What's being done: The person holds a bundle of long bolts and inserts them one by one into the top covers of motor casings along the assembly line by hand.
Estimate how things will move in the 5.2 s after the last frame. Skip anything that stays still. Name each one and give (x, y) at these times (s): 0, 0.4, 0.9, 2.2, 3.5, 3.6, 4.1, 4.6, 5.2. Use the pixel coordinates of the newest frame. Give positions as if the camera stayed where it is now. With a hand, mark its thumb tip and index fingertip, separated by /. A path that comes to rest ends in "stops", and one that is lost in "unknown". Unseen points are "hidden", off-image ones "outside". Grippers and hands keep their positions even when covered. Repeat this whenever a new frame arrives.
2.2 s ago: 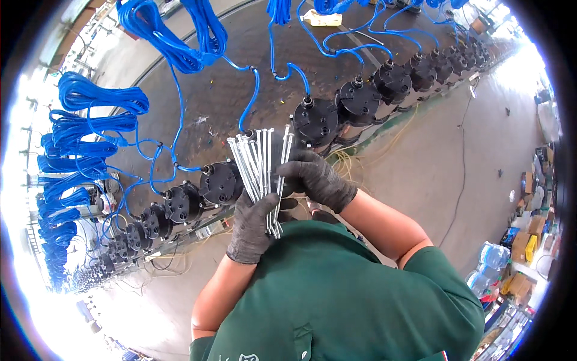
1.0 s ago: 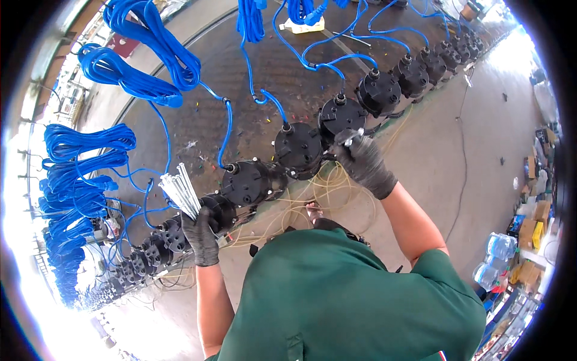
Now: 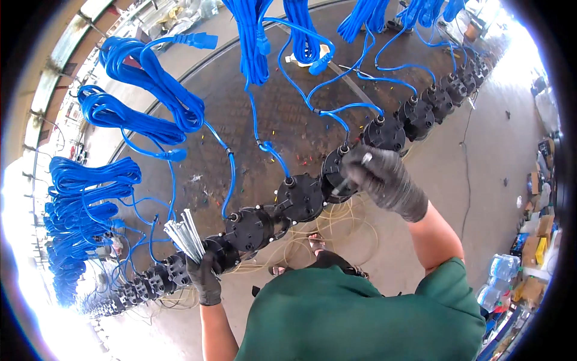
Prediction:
bundle of long silver bolts: (188, 239) (188, 239) (188, 238) (253, 248) (256, 256) (264, 255) (256, 250) (252, 248) (245, 270)
long silver bolt: (352, 174) (321, 156) (298, 162) hidden hidden hidden hidden hidden hidden
long silver bolt: hidden hidden hidden hidden (273, 249) (284, 246) (320, 252) (398, 179) (377, 165)
left hand: (209, 253)/(203, 245) (209, 256)/(204, 247) (208, 254)/(203, 245) (273, 271)/(271, 256) (277, 286)/(279, 267) (283, 285)/(284, 266) (275, 272)/(276, 266) (271, 271)/(272, 263) (270, 288)/(270, 282)
right hand: (346, 175)/(344, 172) (319, 151)/(321, 149) (297, 172)/(305, 167) (357, 176)/(355, 171) (298, 235)/(292, 222) (287, 238)/(282, 233) (336, 209)/(326, 222) (411, 169)/(409, 164) (370, 173)/(369, 158)

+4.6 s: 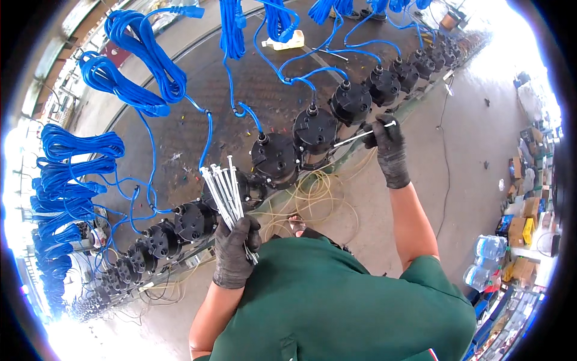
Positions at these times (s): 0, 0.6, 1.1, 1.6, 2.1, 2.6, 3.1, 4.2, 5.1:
bundle of long silver bolts: (226, 199) (220, 223) (260, 270) (325, 284) (363, 211) (368, 117) (339, 122) (269, 140) (289, 128)
long silver bolt: (364, 134) (343, 121) hidden hidden hidden hidden hidden hidden hidden
long silver bolt: hidden hidden (265, 258) (336, 266) (371, 211) (384, 119) (362, 110) hidden hidden
left hand: (245, 220)/(247, 216) (245, 240)/(246, 237) (291, 281)/(279, 268) (350, 291)/(343, 280) (387, 225)/(378, 214) (394, 128)/(379, 127) (366, 128)/(354, 129) (297, 147)/(288, 138) (309, 142)/(308, 136)
right hand: (376, 124)/(374, 120) (337, 130)/(335, 116) (286, 232)/(274, 229) (323, 234)/(320, 239) (370, 172)/(369, 180) (390, 111)/(368, 97) (353, 78)/(343, 79) (336, 91)/(329, 83) (306, 118)/(293, 114)

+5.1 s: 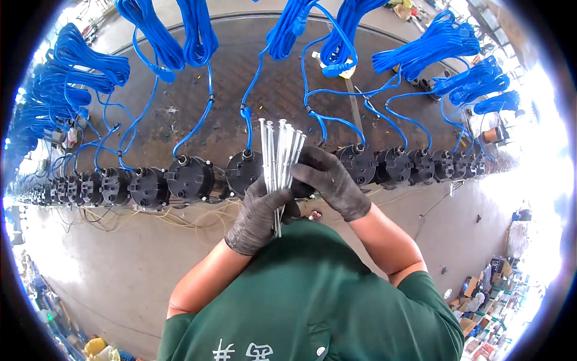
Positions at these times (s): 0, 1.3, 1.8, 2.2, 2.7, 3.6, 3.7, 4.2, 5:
bundle of long silver bolts: (279, 164) (246, 166) (275, 165) (279, 163) (275, 162) (287, 164) (295, 165) (296, 167) (289, 164)
long silver bolt: (296, 161) (308, 135) hidden hidden hidden hidden hidden hidden hidden
long silver bolt: hidden hidden (294, 164) (334, 171) (375, 139) hidden hidden hidden hidden
long silver bolt: hidden hidden hidden hidden (293, 161) (306, 162) (314, 165) (361, 169) (357, 183)
left hand: (288, 191)/(292, 181) (265, 191)/(267, 175) (290, 197)/(297, 178) (294, 194)/(297, 179) (289, 189)/(289, 180) (295, 195)/(301, 184) (301, 196)/(307, 186) (306, 199)/(311, 188) (304, 192)/(302, 179)
right hand: (298, 168)/(291, 153) (303, 141)/(306, 127) (291, 179)/(285, 172) (357, 148)/(352, 148) (369, 139)/(372, 135) (344, 161)/(350, 141) (332, 170)/(330, 150) (372, 157)/(365, 162) (349, 184)/(352, 177)

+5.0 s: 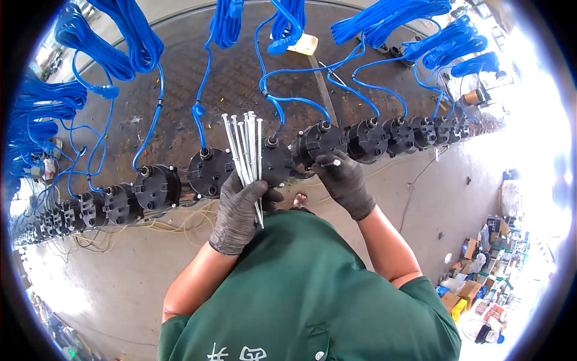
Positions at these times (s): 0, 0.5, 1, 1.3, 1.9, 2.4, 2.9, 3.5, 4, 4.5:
bundle of long silver bolts: (247, 156) (305, 149) (319, 144) (311, 144) (325, 142) (346, 136) (352, 141) (307, 152) (310, 150) (334, 141)
long silver bolt: hidden hidden (377, 135) (363, 143) (338, 164) hidden hidden (352, 159) (352, 159) hidden
long silver bolt: hidden hidden hidden hidden hidden (355, 133) (363, 136) (361, 111) (344, 107) hidden
left hand: (267, 184)/(265, 170) (317, 182)/(317, 163) (337, 165)/(332, 152) (330, 158)/(322, 151) (345, 162)/(337, 160) (361, 152)/(353, 169) (364, 158)/(357, 161) (327, 170)/(316, 158) (333, 175)/(317, 155) (353, 171)/(344, 159)
right hand: (320, 166)/(322, 158) (320, 166)/(309, 150) (390, 123)/(384, 120) (365, 144)/(369, 135) (347, 163)/(342, 154) (366, 146)/(350, 139) (368, 144)/(351, 139) (357, 117)/(360, 109) (342, 121)/(343, 111) (356, 144)/(339, 125)

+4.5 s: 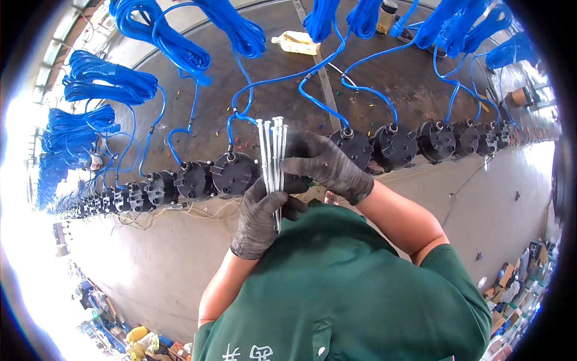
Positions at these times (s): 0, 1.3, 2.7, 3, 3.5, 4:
bundle of long silver bolts: (272, 161) (260, 157) (263, 152) (264, 152) (266, 150) (279, 149)
long silver bolt: (283, 158) (339, 119) hidden hidden hidden hidden
small bunch of long silver bolts: hidden hidden (363, 171) (359, 176) (341, 174) (395, 169)
left hand: (285, 194)/(291, 178) (270, 183)/(276, 172) (273, 173)/(282, 175) (267, 171)/(282, 173) (267, 171)/(283, 173) (285, 175)/(293, 167)
right hand: (290, 166)/(281, 143) (336, 127)/(337, 118) (361, 171)/(366, 165) (355, 177)/(360, 172) (338, 178)/(339, 170) (394, 167)/(392, 164)

